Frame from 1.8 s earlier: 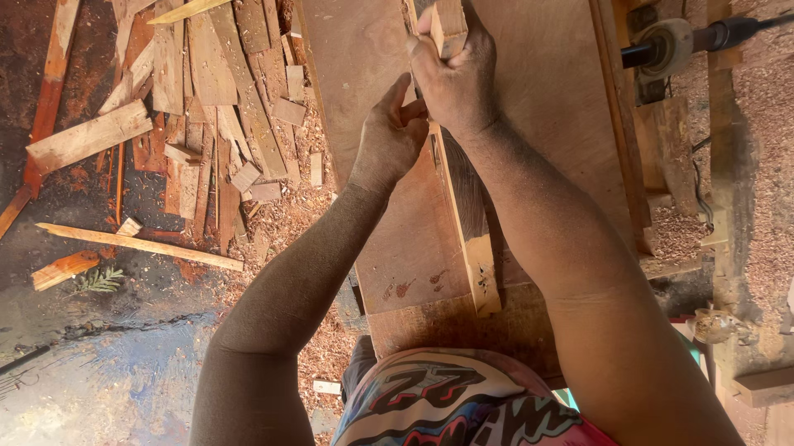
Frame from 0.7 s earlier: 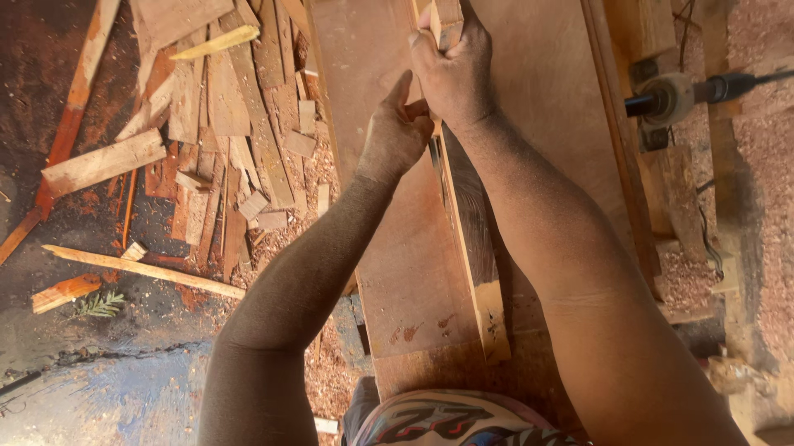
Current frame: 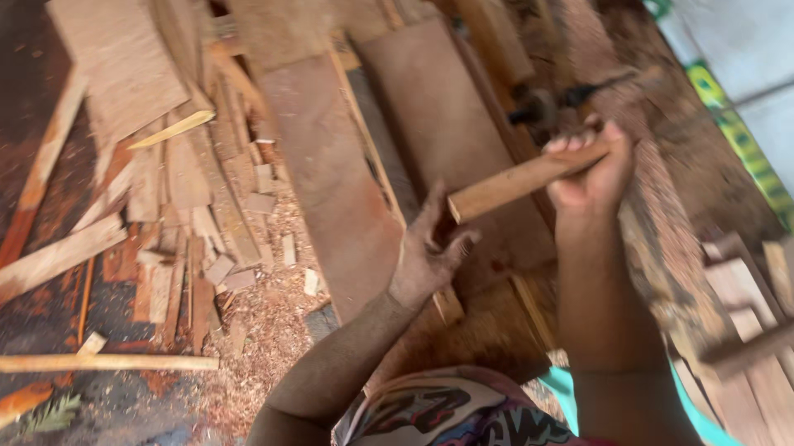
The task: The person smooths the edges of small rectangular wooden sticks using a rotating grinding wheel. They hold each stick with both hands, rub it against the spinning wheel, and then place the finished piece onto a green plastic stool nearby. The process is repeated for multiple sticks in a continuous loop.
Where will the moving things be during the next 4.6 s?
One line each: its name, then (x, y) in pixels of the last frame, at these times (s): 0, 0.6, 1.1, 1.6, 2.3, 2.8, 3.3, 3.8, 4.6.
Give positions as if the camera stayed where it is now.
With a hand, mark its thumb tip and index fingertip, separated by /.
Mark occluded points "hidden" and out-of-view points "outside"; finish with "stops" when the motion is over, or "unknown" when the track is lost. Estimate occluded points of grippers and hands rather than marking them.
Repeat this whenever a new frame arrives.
small wooden stick: (530, 178) (570, 400) (621, 411) (621, 411) hidden hidden hidden hidden hidden
small wooden stick: hidden outside outside outside (525, 322) (465, 323) (417, 288) (316, 176) (335, 128)
left hand: (470, 235)/(442, 181) (514, 386)/(524, 339) (477, 368)/(482, 330) (449, 369)/(438, 327) (429, 328)/(451, 332) (410, 359)/(387, 311) (356, 364)/(363, 348) (328, 226)/(315, 198) (336, 186)/(320, 150)
right hand: (613, 120)/(596, 119) (574, 378)/(566, 379) (660, 419)/(656, 421) (733, 419)/(704, 423) (561, 288)/(524, 274) (545, 268)/(498, 269) (476, 211)/(457, 216) (310, 159)/(308, 141) (321, 123)/(321, 116)

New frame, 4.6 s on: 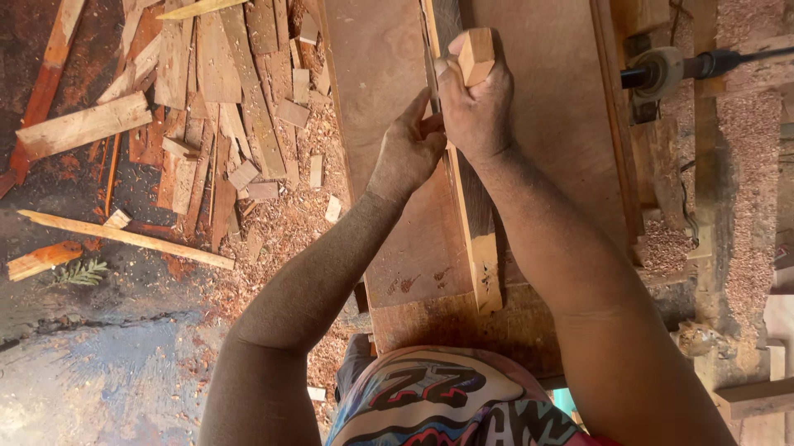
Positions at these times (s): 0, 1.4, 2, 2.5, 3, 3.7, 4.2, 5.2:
small wooden stick: (469, 74) (463, 28) outside outside (595, 402) (650, 367) hidden hidden
small wooden stick: hidden hidden hidden hidden outside outside outside (591, 367)
left hand: (434, 140)/(423, 87) (443, 91)/(417, 42) (440, 59)/(414, 8) (457, 89)/(441, 8) (481, 344)/(492, 303) (489, 366)/(494, 323) (505, 382)/(509, 336) (478, 357)/(486, 330)
right hand: (448, 60)/(453, 52) (440, 12)/(448, 4) outside outside (620, 383)/(599, 379) (660, 426)/(646, 416) (723, 429)/(720, 403) (651, 343)/(625, 322)

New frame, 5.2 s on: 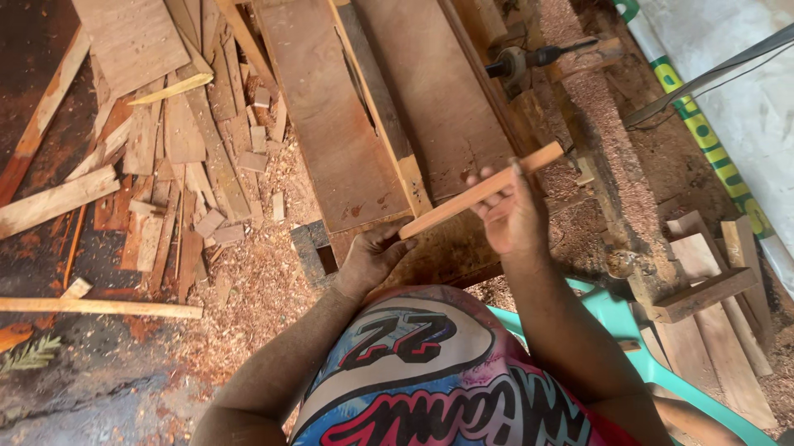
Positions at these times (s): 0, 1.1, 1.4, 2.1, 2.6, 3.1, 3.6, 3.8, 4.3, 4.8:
small wooden stick: (481, 191) (460, 182) (430, 131) (364, 51) (366, 38) (361, 27) (356, 11) (366, 29) (504, 171) (554, 279)
left hand: (415, 244)/(415, 220) (384, 242)/(376, 203) (363, 213)/(355, 184) (355, 102)/(349, 72) (355, 91)/(342, 56) (354, 74)/(338, 40) (365, 48)/(333, 25) (366, 63)/(341, 37) (456, 190)/(437, 151) (571, 285)/(584, 248)
right hand: (518, 167)/(505, 169) (500, 153)/(476, 114) (431, 86)/(429, 75) (341, 37)/(344, 27) (342, 18)/(348, 16) (338, 6)/outside outside (341, 4)/outside (564, 124)/(553, 129) (594, 263)/(571, 259)

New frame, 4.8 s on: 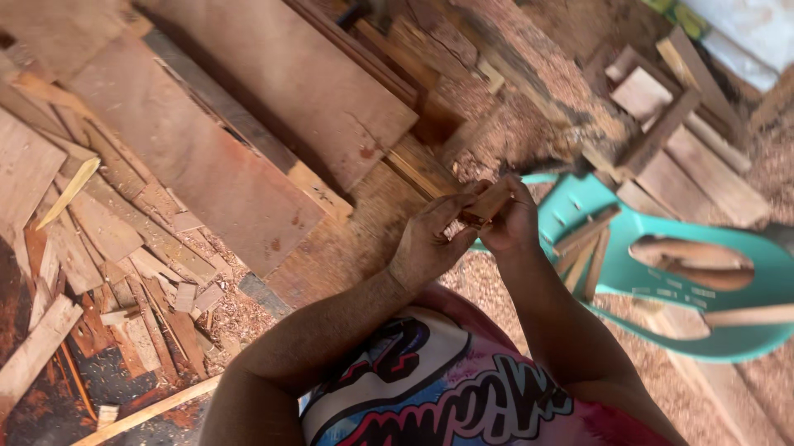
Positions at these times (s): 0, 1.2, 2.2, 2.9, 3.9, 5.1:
small wooden stick: (486, 206) (581, 277) hidden hidden hidden hidden
small wooden stick: (752, 317) (717, 272) (286, 279) (136, 255) outside outside
left hand: (478, 229)/(474, 189) (356, 282)/(347, 250) (338, 309)/(314, 270) (271, 298)/(241, 275) (226, 192)/(201, 167) (199, 155)/(168, 135)
right hand: (513, 176)/(489, 183) (724, 248)/(713, 248) (423, 129)/(398, 143) (290, 133)/(266, 129) (125, 133)/(96, 110) (95, 107)/(53, 70)

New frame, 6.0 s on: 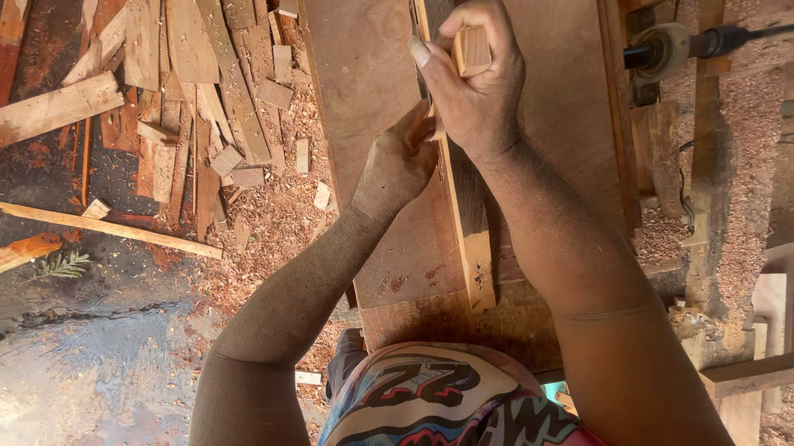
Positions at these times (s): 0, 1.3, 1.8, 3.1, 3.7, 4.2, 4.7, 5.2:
small wooden stick: (462, 72) (459, 14) outside (623, 386) hidden hidden hidden hidden
small wooden stick: hidden hidden hidden outside outside (620, 363) (508, 332) (484, 318)
left hand: (426, 149)/(419, 98) (429, 91)/(413, 25) (444, 78)/(418, 15) (426, 311)/(430, 277) (444, 326)/(448, 292) (492, 360)/(500, 316) (418, 335)/(422, 313) (390, 345)/(395, 331)
right hand: (422, 39)/(446, 33) outside/(443, 18) outside (691, 415)/(687, 413) (740, 417)/(728, 412) (629, 362)/(618, 350) (634, 317)/(580, 286) (589, 291)/(551, 246)

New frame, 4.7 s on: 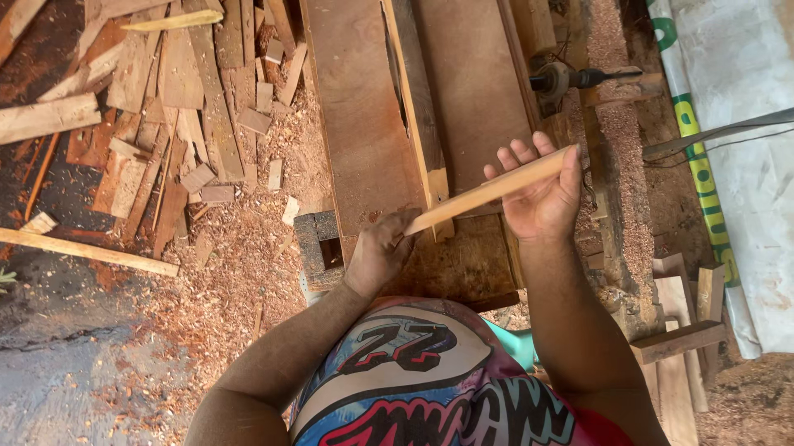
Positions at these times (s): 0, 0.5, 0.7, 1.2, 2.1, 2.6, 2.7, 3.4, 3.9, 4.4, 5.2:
small wooden stick: (493, 190) (474, 167) (475, 127) (429, 40) (442, 19) (434, 13) (435, 10) (486, 108) (578, 369) (591, 358) hidden
dark-sided wooden stick: hidden hidden hidden hidden hidden hidden hidden hidden outside outside (720, 285)
left hand: (417, 236)/(420, 212) (396, 232)/(402, 203) (391, 200)/(394, 169) (400, 98)/(399, 65) (405, 85)/(397, 41) (417, 61)/(397, 17) (410, 63)/(396, 15) (452, 148)/(437, 103) (449, 260)/(449, 226) (443, 267)/(446, 233) (504, 289)/(506, 250)
right hand: (577, 150)/(538, 138) (544, 125)/(515, 101) (519, 90)/(511, 65) (408, 28)/(412, 15) (419, 0)/(419, 1) outside/(419, 15) outside/(420, 15) (470, 90)/(476, 80) (607, 320)/(614, 315) (625, 375)/(626, 375) (675, 262)/(667, 248)

